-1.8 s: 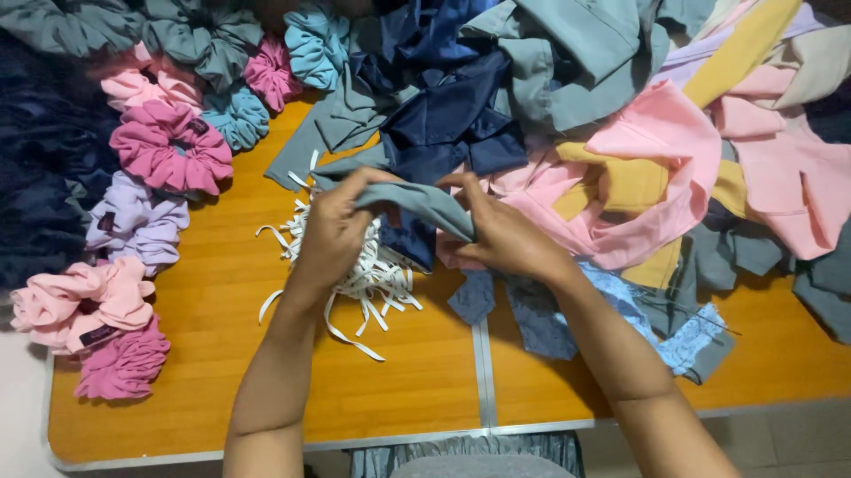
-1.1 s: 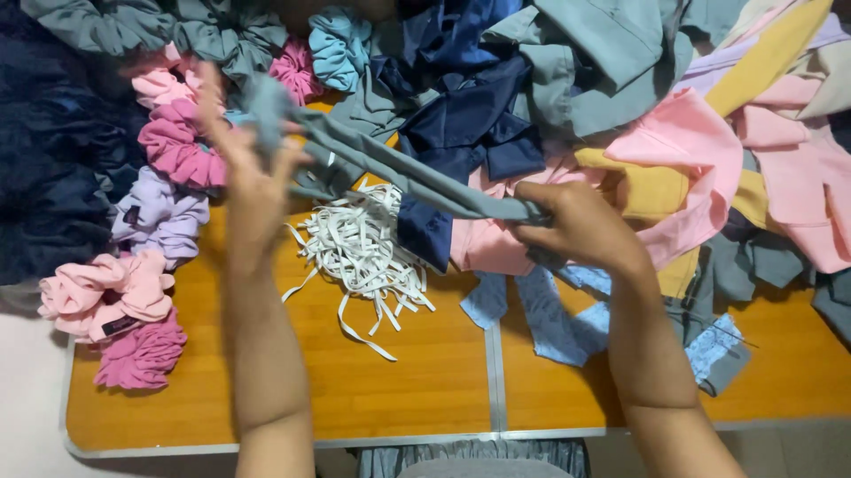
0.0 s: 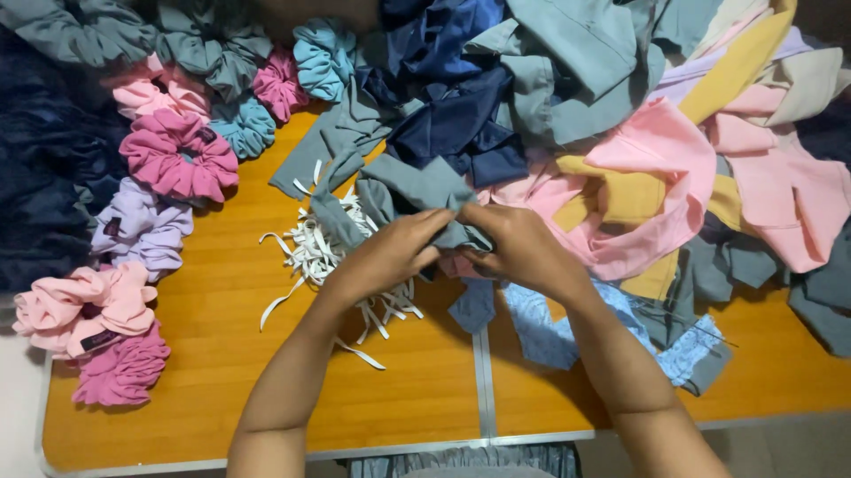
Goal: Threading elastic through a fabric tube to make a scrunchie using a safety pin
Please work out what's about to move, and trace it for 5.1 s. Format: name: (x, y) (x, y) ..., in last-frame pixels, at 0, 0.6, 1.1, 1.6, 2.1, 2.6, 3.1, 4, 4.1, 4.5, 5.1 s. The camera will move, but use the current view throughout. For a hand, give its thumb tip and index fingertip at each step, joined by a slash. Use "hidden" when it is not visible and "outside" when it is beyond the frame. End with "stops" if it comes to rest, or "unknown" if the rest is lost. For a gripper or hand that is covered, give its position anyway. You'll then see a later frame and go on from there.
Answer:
grey-green fabric tube: (406, 193) (376, 175) (390, 193) (344, 159) (302, 102) (352, 181) (376, 193) (332, 174) stops
white elastic strip: hidden hidden hidden hidden hidden hidden hidden hidden (379, 272) (404, 214) (446, 162)
long metal threading pin: (583, 267) (583, 267) (583, 267) (583, 267) (583, 267) (583, 267) (583, 267) (494, 230) (485, 226) (450, 212) (492, 177)
left hand: (439, 254)/(464, 215) (382, 220)/(376, 128) (357, 219)/(385, 192) (222, 167)/(243, 151) (106, 100)/(100, 73) (467, 220)/(482, 190) (405, 174)/(399, 180) (374, 292)/(380, 272) (380, 287)/(380, 273) (409, 218)/(416, 217) (435, 172)/(454, 136)
right hand: (464, 257)/(461, 227) (499, 236)/(492, 200) (530, 238)/(514, 203) (593, 203)/(587, 186) (699, 160)/(719, 151) (495, 213)/(502, 185) (535, 172)/(538, 158) (487, 224)/(492, 221) (499, 227)/(490, 219) (473, 223)/(463, 210) (502, 199)/(492, 183)

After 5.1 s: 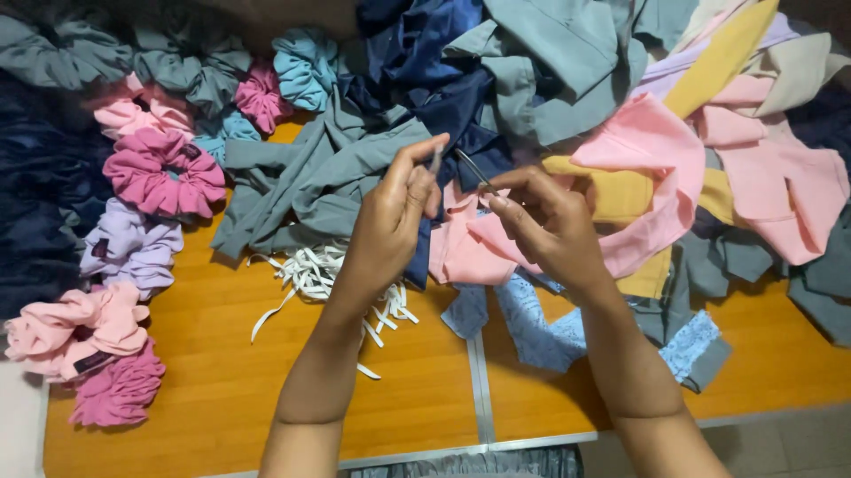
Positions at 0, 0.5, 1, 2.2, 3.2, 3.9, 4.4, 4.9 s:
white elastic strip: (436, 162) (455, 172) (452, 162) (452, 160) (434, 177) (440, 149) (428, 145) (412, 151)
long metal threading pin: (481, 178) (485, 177) (471, 186) (450, 178) (446, 171) (454, 165) (461, 174) (469, 193)
left hand: (425, 172)/(445, 135) (449, 179)/(446, 181) (445, 171)/(450, 167) (445, 177)/(440, 178) (430, 148)/(430, 150) (444, 165)/(452, 164) (437, 154)/(444, 147) (423, 152)/(426, 141)
right hand: (494, 199)/(485, 183) (498, 197)/(493, 180) (485, 206)/(477, 185) (460, 159)/(453, 151) (456, 156)/(453, 152) (471, 146)/(467, 142) (466, 147)/(464, 142) (458, 148)/(455, 144)

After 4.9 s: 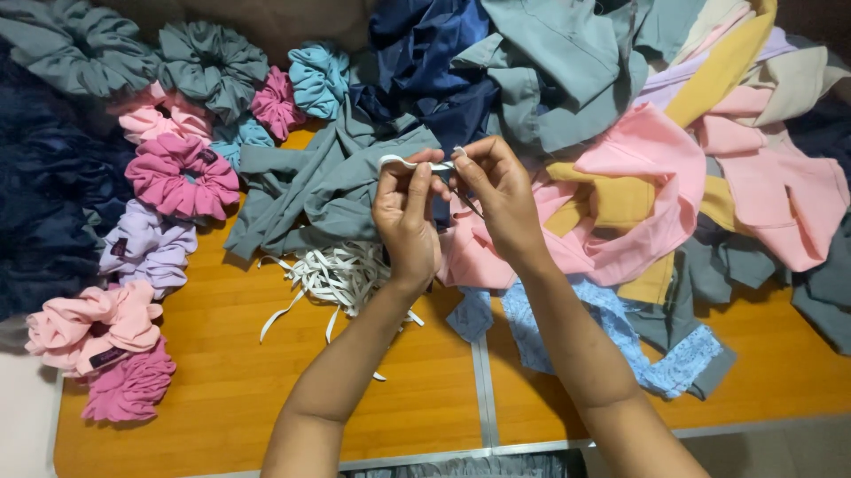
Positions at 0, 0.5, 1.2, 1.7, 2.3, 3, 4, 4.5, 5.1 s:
white elastic strip: (415, 163) (407, 142) (424, 162) (429, 158) (442, 148) (449, 165) stops
long metal threading pin: (469, 203) (483, 210) (500, 243) (506, 245) (508, 242) (512, 239) (528, 254) (523, 243) (520, 247)
left hand: (425, 164)/(428, 154) (432, 150)/(418, 149) (447, 175)/(435, 168) (439, 169)/(432, 164) (439, 161)/(435, 155) (448, 163)/(428, 182) (454, 162)/(442, 155) (448, 159)/(446, 161) (445, 158)/(443, 161)
right hand: (459, 160)/(456, 155) (461, 148)/(460, 143) (425, 161)/(426, 150) (440, 163)/(435, 130) (439, 168)/(439, 165) (460, 161)/(454, 160) (456, 160)/(453, 159) (460, 151)/(456, 151) (463, 166)/(464, 145)

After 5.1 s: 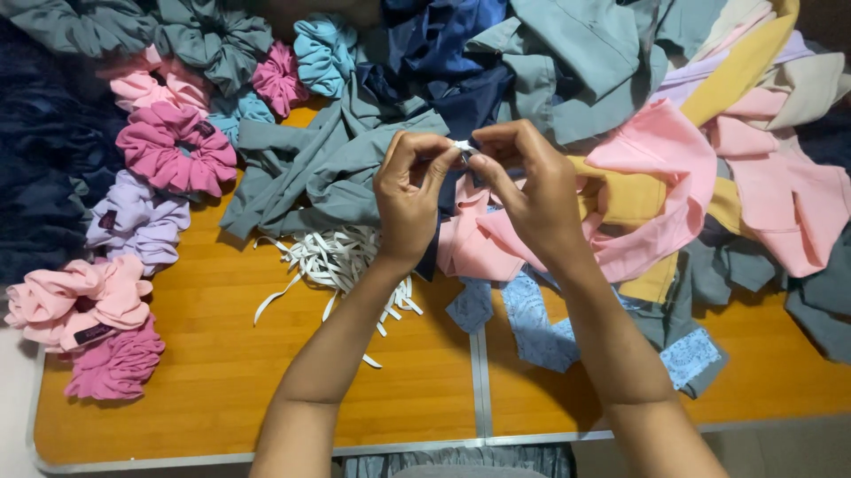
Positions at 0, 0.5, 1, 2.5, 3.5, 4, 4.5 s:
white elastic strip: (461, 146) (464, 158) (471, 152) (475, 149) (479, 167) (479, 170) (474, 192)
left hand: (455, 144)/(453, 147) (456, 158)/(452, 159) (461, 150)/(458, 147) (461, 153)/(458, 150) (457, 153)/(453, 150) (470, 159)/(475, 146) (472, 179)/(475, 163)
right hand: (472, 153)/(475, 132) (471, 157)/(466, 149) (474, 139)/(472, 142) (491, 120)/(494, 133) (491, 195)/(486, 163) (494, 189)/(483, 162) (494, 195)/(475, 172)

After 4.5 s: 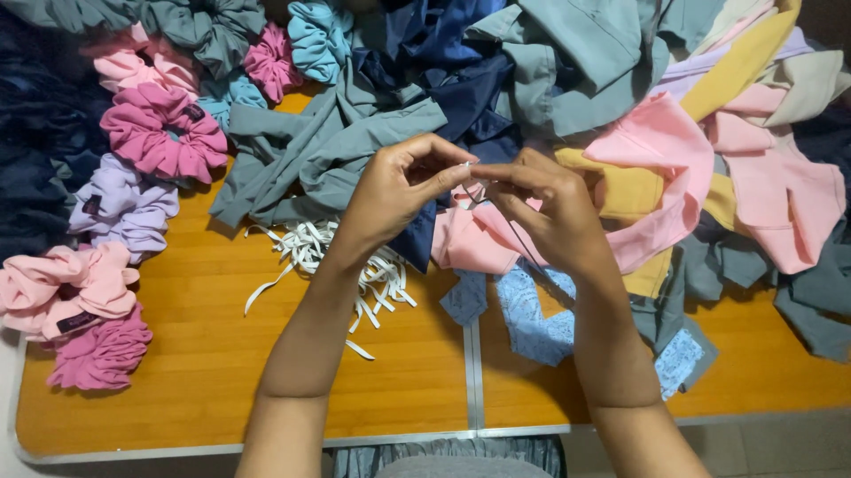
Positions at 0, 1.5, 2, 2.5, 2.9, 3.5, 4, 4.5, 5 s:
white elastic strip: (473, 186) (484, 170) (485, 172) (495, 194) (500, 190) (497, 193) (490, 194) (490, 200) (498, 201)
long metal threading pin: (524, 244) (494, 218) (500, 214) (542, 254) (538, 256) (542, 259) (541, 261) (520, 244) (523, 246)
left hand: (472, 172)/(475, 156) (476, 192)/(471, 184) (482, 182)/(482, 178) (495, 196)/(497, 187) (497, 201)/(494, 199) (491, 198)/(487, 193) (481, 193)/(476, 188) (456, 182)/(450, 174) (449, 173)/(444, 164)
right hand: (493, 189)/(475, 165) (512, 142)/(504, 147) (505, 145)/(499, 153) (507, 173)/(490, 177) (514, 164)/(509, 176) (509, 187)/(500, 170) (510, 217)/(511, 198) (536, 246)/(530, 228) (555, 241)/(556, 228)

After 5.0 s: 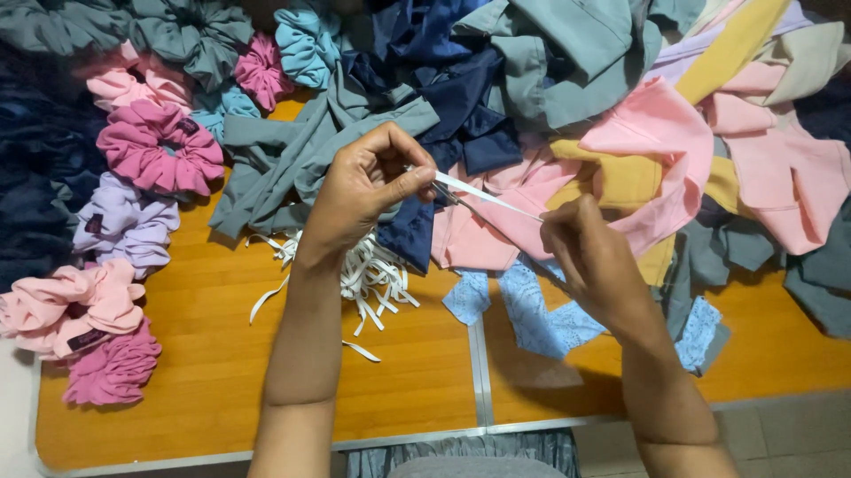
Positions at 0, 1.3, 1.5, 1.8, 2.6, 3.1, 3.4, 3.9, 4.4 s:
white elastic strip: (487, 197) (482, 211) (478, 214) (465, 212) (408, 196) (383, 202) (370, 210) (402, 185) (441, 176)
long metal threading pin: (512, 240) (520, 249) (515, 247) (491, 232) (425, 203) (396, 208) (380, 214) (402, 186) (441, 177)
left hand: (433, 171)/(428, 163) (443, 194)/(435, 184) (432, 188)/(424, 178) (401, 170)/(390, 162) (260, 130)/(236, 129) (200, 137)/(181, 140) (177, 137)/(159, 140) (234, 114)/(218, 115) (293, 110)/(293, 106)
right hand: (549, 233)/(548, 220) (522, 224)/(516, 230) (520, 237)/(517, 241) (530, 256)/(518, 247) (543, 256)/(533, 240) (546, 262)/(552, 266) (549, 272)/(556, 279) (571, 250)/(555, 240) (580, 240)/(576, 232)

